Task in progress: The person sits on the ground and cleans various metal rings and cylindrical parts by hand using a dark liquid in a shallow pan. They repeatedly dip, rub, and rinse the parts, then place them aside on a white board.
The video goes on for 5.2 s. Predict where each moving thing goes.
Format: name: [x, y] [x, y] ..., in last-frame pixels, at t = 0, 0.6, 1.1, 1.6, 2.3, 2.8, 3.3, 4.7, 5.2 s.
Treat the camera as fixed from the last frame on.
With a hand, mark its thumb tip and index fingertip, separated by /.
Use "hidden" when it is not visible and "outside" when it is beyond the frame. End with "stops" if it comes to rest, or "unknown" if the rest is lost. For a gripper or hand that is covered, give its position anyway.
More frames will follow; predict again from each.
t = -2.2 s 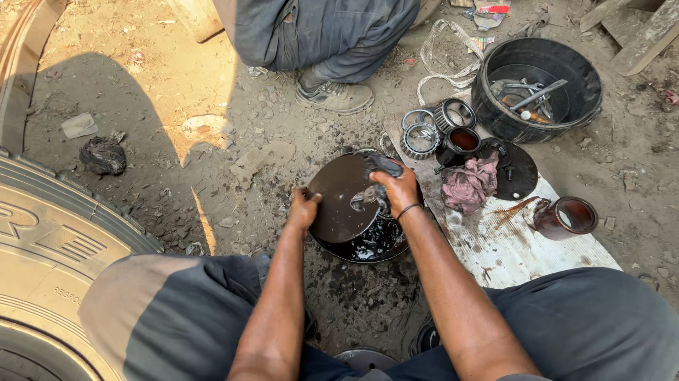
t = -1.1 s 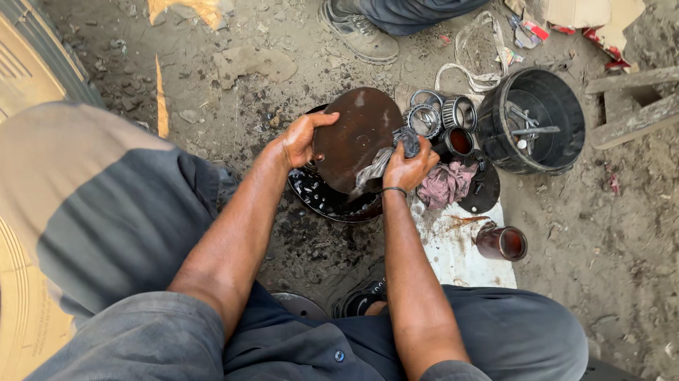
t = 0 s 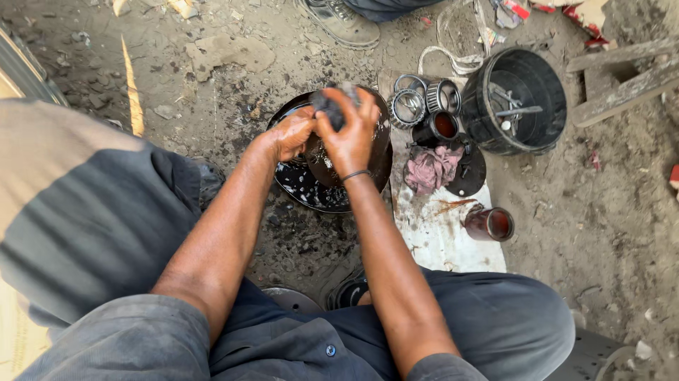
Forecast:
dark round metal plate: [345, 141] [341, 122] [355, 101] [368, 135] [371, 137] [436, 123] [500, 125] [524, 263] [505, 257]
oily gray rag: [333, 106] [361, 141] [304, 150] [358, 156] [337, 183] [339, 177] stops
left hand: [326, 134]/[333, 117] [314, 123]/[309, 95] [308, 110]/[310, 89] [314, 127]/[318, 106] [305, 128]/[321, 115] [367, 145]/[400, 138] [388, 148]/[386, 141] [368, 159]/[360, 156] [361, 160]/[352, 157]
right hand: [324, 117]/[333, 96] [364, 138]/[375, 129] [305, 156]/[315, 143] [360, 152]/[366, 150] [359, 138]/[347, 162] [414, 138]/[410, 141] [471, 146]/[468, 148] [504, 272]/[499, 286] [476, 268]/[472, 267]

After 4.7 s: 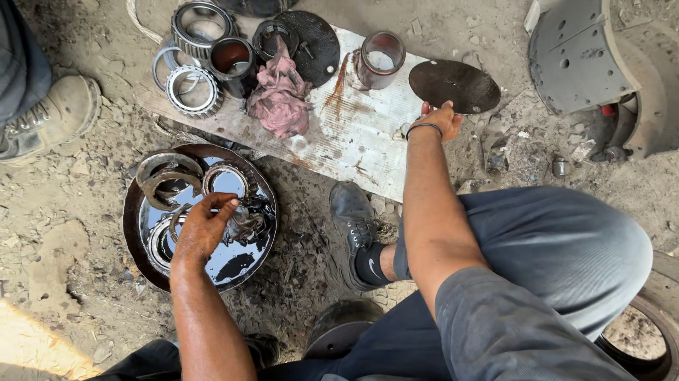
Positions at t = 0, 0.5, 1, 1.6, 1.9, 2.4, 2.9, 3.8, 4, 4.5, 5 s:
dark round metal plate: [454, 87] [438, 90] [447, 99] stops
oily gray rag: [246, 223] [246, 223] [246, 223] [233, 236] [196, 269] [237, 232] [256, 263] [250, 238] [258, 250] [261, 250] [253, 241]
bunch of thin metal rings: [189, 226] [189, 226] [189, 226] [189, 226] [192, 229] [198, 234] [204, 239] [193, 241] [191, 240] [194, 234] [191, 242]
left hand: [237, 202]/[233, 199] [235, 207]/[230, 206] [244, 208]/[226, 207] [228, 228]/[230, 235] [180, 277]/[175, 262] [200, 239]/[207, 238] [202, 262]/[193, 266] [169, 267]/[163, 269] [165, 269]/[160, 272] [170, 265]/[163, 265] [168, 270]/[161, 277]
right hand: [450, 102]/[459, 113] [429, 115]/[426, 116] [388, 95]/[396, 98] [213, 210]/[226, 204] [230, 196]/[241, 193] [225, 233]/[222, 208] [267, 284]/[256, 262] [263, 255]/[241, 231] [269, 256]/[247, 243] [265, 258]/[252, 242] [262, 248]/[245, 237]

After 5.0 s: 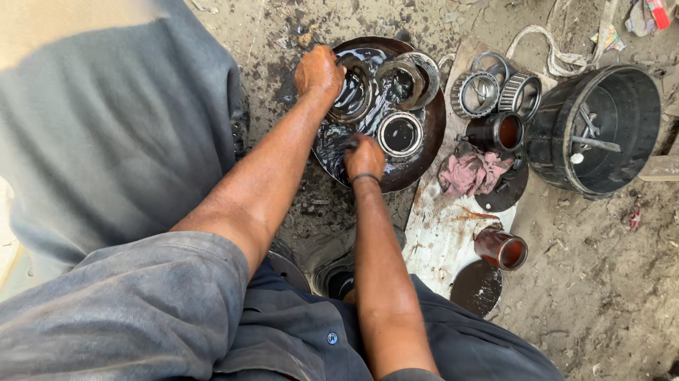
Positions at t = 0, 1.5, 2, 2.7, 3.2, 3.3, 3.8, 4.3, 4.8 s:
oily gray rag: [349, 144] [354, 145] [350, 148] [445, 80] [469, 79] [473, 81] [486, 86] [497, 118] [444, 115]
bunch of thin metal rings: [348, 86] [349, 86] [350, 84] [419, 76] [427, 65] [437, 67] [463, 79] [516, 118] [520, 96]
left hand: [343, 72]/[332, 62] [339, 65]/[337, 56] [336, 72]/[338, 61] [398, 82]/[397, 65] [410, 71]/[422, 57] [412, 70]/[427, 43] [450, 71]/[467, 58] [502, 88]/[513, 82] [497, 73]/[508, 67]
right hand: [346, 154]/[352, 136] [338, 162]/[352, 137] [331, 166]/[342, 144] [441, 72]/[456, 55] [456, 88]/[477, 62] [463, 93]/[487, 69] [462, 108]/[497, 75] [490, 114]/[506, 102] [472, 115]/[459, 98]

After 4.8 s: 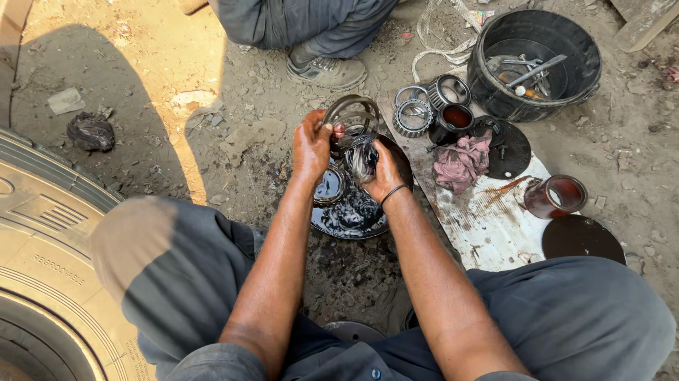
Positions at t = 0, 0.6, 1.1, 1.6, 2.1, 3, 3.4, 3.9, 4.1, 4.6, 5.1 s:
oily gray rag: [361, 157] [367, 163] [370, 164] [366, 174] [355, 182] [351, 181] [363, 186] [373, 192] stops
bunch of thin metal rings: [351, 119] [347, 126] [345, 139] [336, 141] [315, 134] [348, 158] [344, 164] [348, 163] stops
left hand: [329, 125]/[333, 115] [323, 138]/[327, 131] [332, 138]/[333, 144] [322, 146]/[324, 144] [305, 141]/[303, 142] [339, 150]/[342, 165] [326, 169]/[318, 181] [339, 172]/[337, 169] [337, 171]/[337, 168] [343, 177]/[340, 177] [342, 176]/[336, 178]
right hand: [374, 140]/[359, 141] [377, 140]/[372, 139] [375, 141]/[372, 144] [369, 149]/[361, 154] [355, 162]/[350, 166] [335, 179]/[348, 169] [358, 165]/[357, 167] [371, 173]/[368, 177] [371, 172]/[369, 176] [370, 171]/[366, 177] [370, 178]/[371, 179]

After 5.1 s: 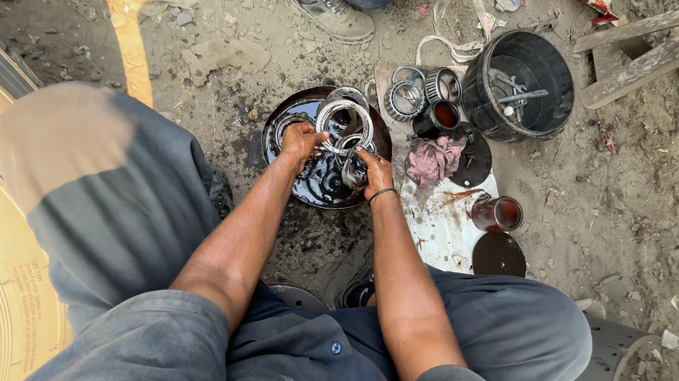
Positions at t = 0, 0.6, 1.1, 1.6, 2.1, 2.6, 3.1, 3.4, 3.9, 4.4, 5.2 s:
oily gray rag: [355, 169] [356, 167] [354, 172] [356, 169] [354, 172] [354, 174] [353, 175] [354, 180] [350, 186] [352, 179] [349, 190]
bunch of thin metal rings: [344, 126] [342, 129] [339, 132] [337, 131] [333, 135] [332, 141] [329, 139] [332, 142] [336, 148] [332, 153] [338, 138]
left hand: [328, 135]/[321, 135] [319, 133]/[321, 135] [323, 137]/[318, 133] [318, 135]/[317, 132] [314, 139]/[308, 130] [314, 142]/[312, 139] [305, 139]/[291, 133] [303, 133]/[304, 133] [315, 140]/[304, 131] [318, 142]/[320, 145] [324, 141]/[320, 137]
right hand: [359, 149]/[358, 149] [362, 149]/[360, 149] [357, 150]/[358, 150] [363, 150]/[358, 151] [354, 153]/[355, 153] [358, 155]/[355, 154] [357, 157]/[354, 156] [357, 161]/[354, 161] [348, 166]/[362, 164] [348, 162]/[354, 161] [350, 168]/[361, 170]

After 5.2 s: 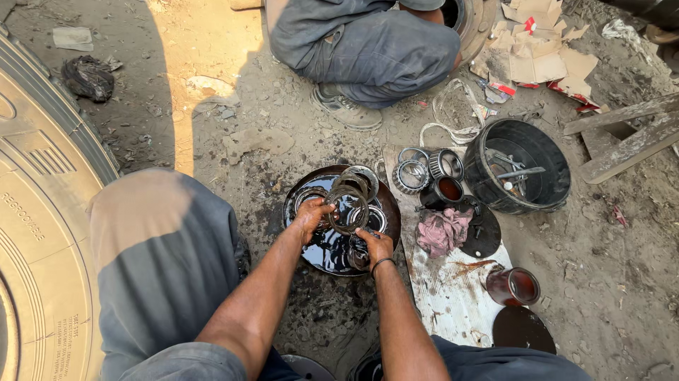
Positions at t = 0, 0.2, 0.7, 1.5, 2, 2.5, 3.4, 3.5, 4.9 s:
oily gray rag: [359, 252] [359, 252] [353, 249] [329, 247] [331, 241] [331, 245] [358, 186] [360, 194] [339, 215]
bunch of thin metal rings: [347, 204] [348, 208] [342, 200] [312, 211] [310, 200] [313, 200] [345, 190] stops
left hand: [334, 207]/[331, 204] [335, 212]/[335, 208] [328, 204]/[326, 201] [303, 216]/[300, 205] [303, 207]/[300, 194] [303, 208]/[303, 191] [337, 204]/[343, 195] [334, 205]/[342, 195] [327, 204]/[331, 194]
right hand: [358, 231]/[369, 234] [359, 231]/[368, 235] [355, 228]/[356, 231] [319, 265]/[323, 245] [317, 257]/[321, 242] [318, 262]/[320, 245] [361, 195]/[357, 178] [368, 195]/[367, 179] [331, 212]/[329, 214]

